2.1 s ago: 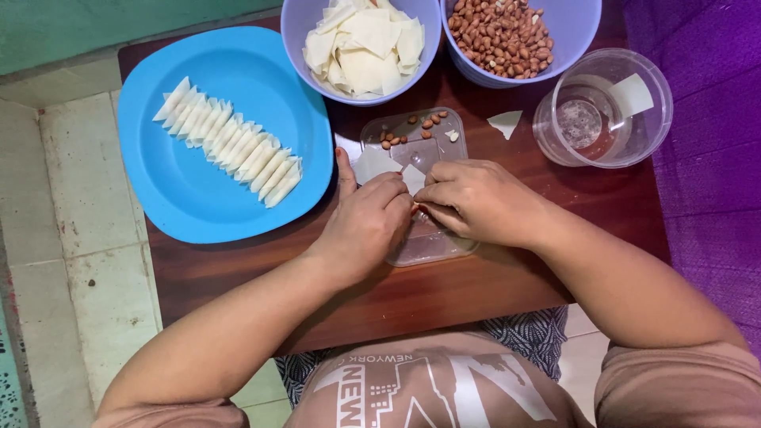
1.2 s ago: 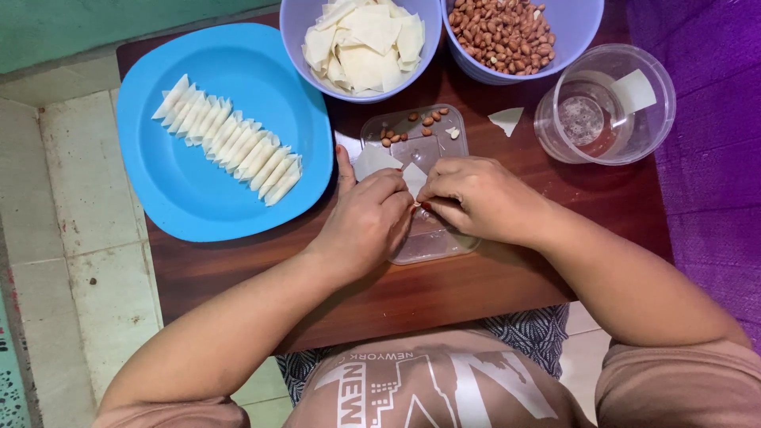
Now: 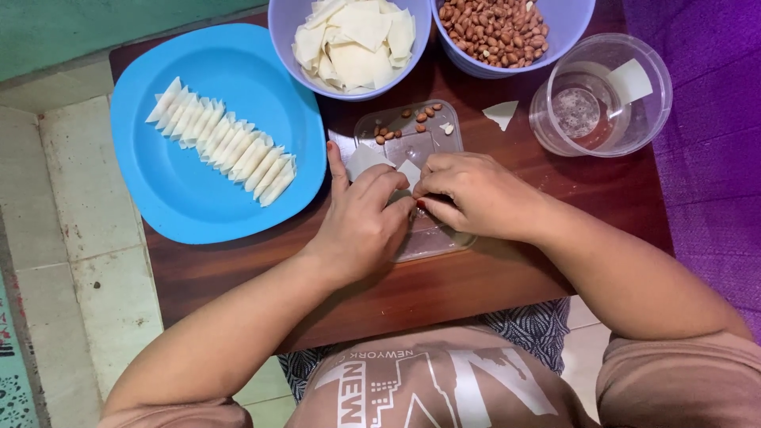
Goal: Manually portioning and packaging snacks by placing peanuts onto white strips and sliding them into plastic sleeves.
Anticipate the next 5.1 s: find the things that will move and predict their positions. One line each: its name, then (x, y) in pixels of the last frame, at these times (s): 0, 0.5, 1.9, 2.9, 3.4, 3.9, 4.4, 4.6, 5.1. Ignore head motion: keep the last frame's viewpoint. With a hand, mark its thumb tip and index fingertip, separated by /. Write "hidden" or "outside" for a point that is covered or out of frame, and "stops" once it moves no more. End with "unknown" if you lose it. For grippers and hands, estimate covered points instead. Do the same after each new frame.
left hand: (410, 201)/(411, 199) (413, 205)/(410, 199) (412, 190)/(410, 186) (417, 193)/(410, 184) (410, 186)/(412, 176) (407, 180)/(405, 178) (409, 176)/(404, 173) stops
right hand: (424, 203)/(445, 203) (440, 195)/(435, 198) (427, 197)/(439, 193) (439, 178)/(429, 176) (425, 195)/(433, 183) (424, 186)/(431, 183) (423, 181)/(428, 178) stops

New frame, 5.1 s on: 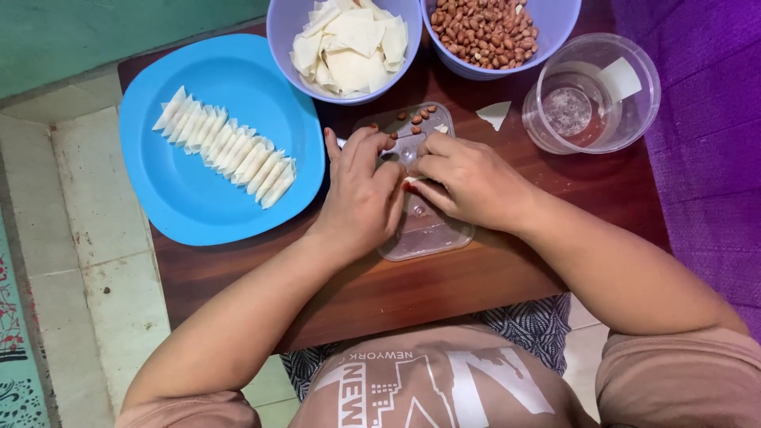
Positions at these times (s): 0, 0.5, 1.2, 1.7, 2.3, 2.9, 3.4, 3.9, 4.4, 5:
white pastry wrapper: (408, 180) (422, 191) (410, 193) (402, 193) (400, 190) (401, 182) (220, 118) (222, 127) (220, 126) (215, 123)
left hand: (406, 177)/(399, 172) (414, 198)/(418, 190) (401, 200)/(405, 197) (401, 206)/(400, 171) (396, 194)/(395, 175) (395, 189)/(397, 178) (199, 130)/(208, 122) (205, 143)/(212, 140) (203, 140)/(213, 139) (198, 138)/(208, 138)
right hand: (418, 182)/(423, 174) (422, 198)/(429, 196) (412, 210)/(408, 181) (415, 192)/(407, 188) (411, 189)/(401, 187) (406, 185)/(398, 179) (407, 177)/(402, 168) (409, 178)/(405, 174) stops

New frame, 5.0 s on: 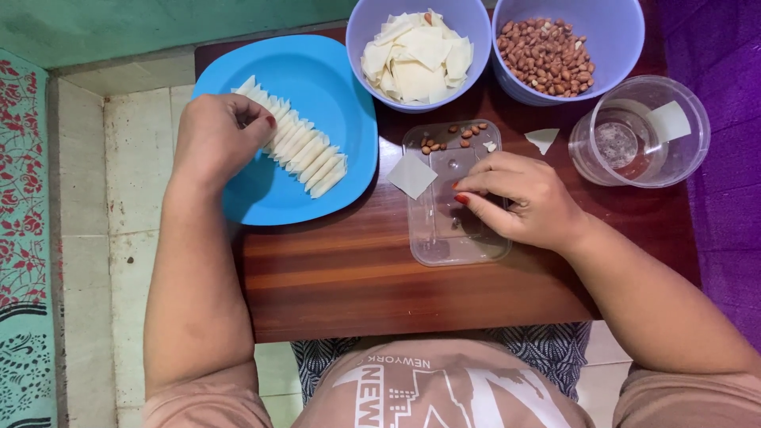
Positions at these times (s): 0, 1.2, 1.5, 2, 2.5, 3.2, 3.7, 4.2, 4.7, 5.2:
white pastry wrapper: (411, 176) (440, 194) (449, 196) (457, 198) (456, 192) (458, 196) (451, 182) stops
clear plastic lid: (457, 193) (457, 193) (484, 201) (464, 196) (454, 197) stops
peanut: (474, 130) (474, 130) (474, 130) (474, 130) (474, 130) (484, 139) (476, 175) hidden hidden hidden
left hand: (255, 125)/(263, 127) (416, 214)/(416, 183) (430, 215)/(442, 182) (426, 208)/(425, 182) (434, 226)/(456, 202) (441, 220)/(442, 208) (437, 199)/(437, 190) stops
right hand: (461, 191)/(458, 190) (452, 206)/(461, 194) (457, 215)/(460, 200) (471, 208)/(475, 197) (485, 157)/(487, 144) (475, 144)/(479, 137) (468, 177)/(472, 172) (448, 200)/(457, 197) stops

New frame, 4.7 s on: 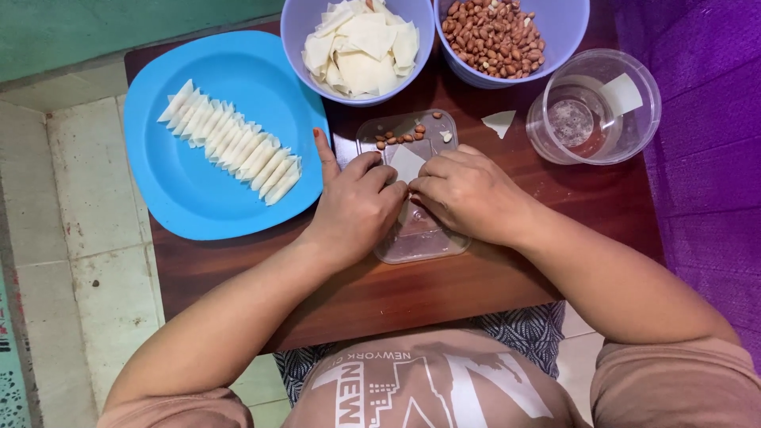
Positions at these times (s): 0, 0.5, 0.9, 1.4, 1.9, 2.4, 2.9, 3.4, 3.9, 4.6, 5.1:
white pastry wrapper: (405, 168) (404, 168) (407, 169) (407, 167) (408, 166) (410, 172) (411, 179) (407, 177) (409, 175) (416, 185) (410, 181)
right hand: (412, 192)/(420, 187) (413, 186)/(419, 184) (422, 192)/(422, 184) (420, 189)/(420, 185) (422, 189)/(420, 186) (435, 177)/(424, 178) (435, 184)/(430, 185) (423, 192)/(420, 184) (425, 191)/(422, 186) (439, 184)/(427, 181) (428, 192)/(426, 180)

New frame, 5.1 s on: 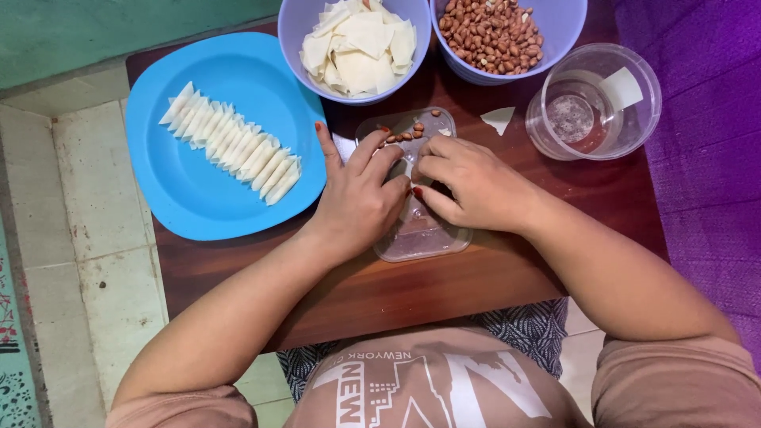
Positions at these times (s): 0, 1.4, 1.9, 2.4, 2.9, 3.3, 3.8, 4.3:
left hand: (404, 178)/(401, 178) (404, 180)/(401, 177) (408, 191)/(405, 184) (406, 184)/(404, 182) (405, 179)/(405, 176) (404, 178)/(401, 176) (403, 177)/(398, 171) (404, 197)/(398, 194)

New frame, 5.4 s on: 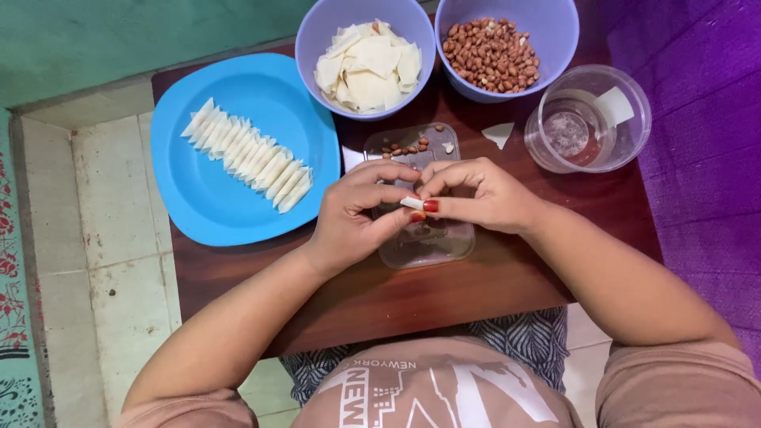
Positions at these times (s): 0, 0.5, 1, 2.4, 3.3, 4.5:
white pastry wrapper: (415, 203) (415, 205) (267, 151) (235, 136) hidden hidden
left hand: (422, 211)/(416, 201) (413, 215)/(408, 207) (285, 152)/(290, 140) (221, 143)/(226, 140) (229, 119)/(228, 110) (332, 86)/(334, 94)
right hand: (424, 209)/(423, 215) (420, 207)/(417, 219) (416, 209)/(405, 209) (411, 216)/(405, 215) (418, 206)/(412, 205) (424, 189)/(420, 186)

